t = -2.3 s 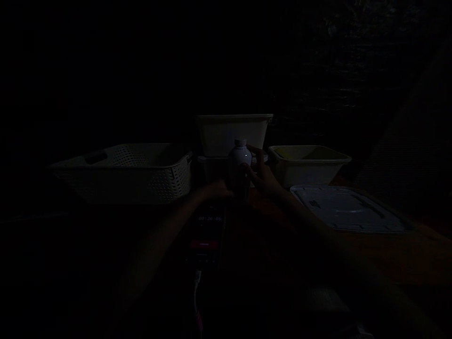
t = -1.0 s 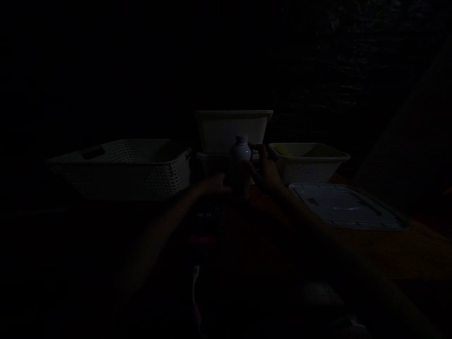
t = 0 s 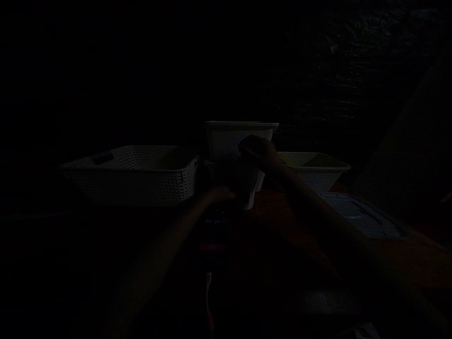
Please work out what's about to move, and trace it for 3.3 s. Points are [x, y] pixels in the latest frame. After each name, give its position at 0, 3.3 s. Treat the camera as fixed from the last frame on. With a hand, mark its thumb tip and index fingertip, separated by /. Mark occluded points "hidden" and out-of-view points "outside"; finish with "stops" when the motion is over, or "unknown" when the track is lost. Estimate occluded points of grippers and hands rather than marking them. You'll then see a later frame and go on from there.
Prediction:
left hand: [240, 196]/[241, 183] [252, 199]/[246, 192]

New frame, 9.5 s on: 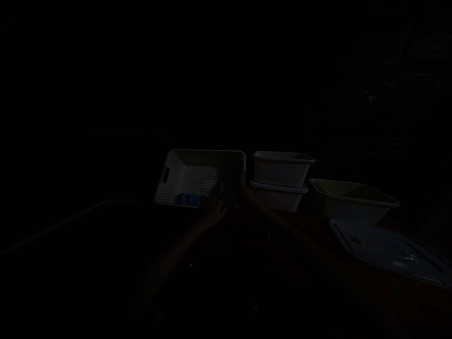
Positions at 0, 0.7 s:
left hand: [226, 205]/[226, 208] [213, 207]/[213, 201]

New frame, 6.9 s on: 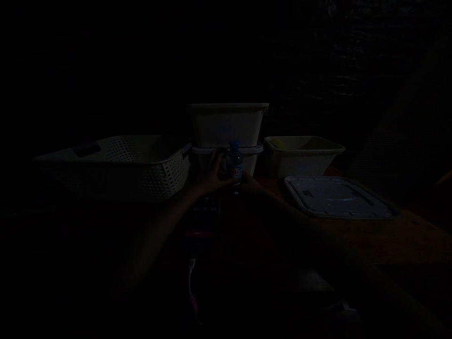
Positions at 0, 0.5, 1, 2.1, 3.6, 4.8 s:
left hand: [236, 182]/[228, 150] [232, 186]/[227, 151] [232, 173]/[229, 152] [229, 169]/[227, 160] [231, 174]/[230, 164] [227, 173]/[227, 170]

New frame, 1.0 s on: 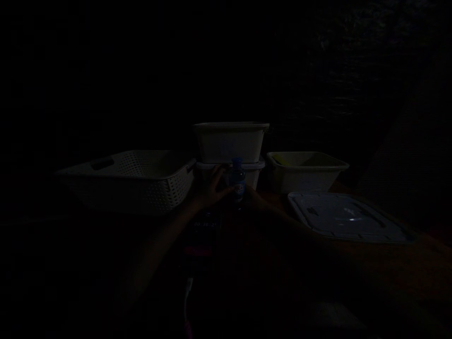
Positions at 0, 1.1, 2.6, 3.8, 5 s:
left hand: [234, 188]/[232, 167] [231, 183]/[230, 175] [234, 188]/[233, 179] [230, 187]/[229, 184] [231, 186]/[231, 184]

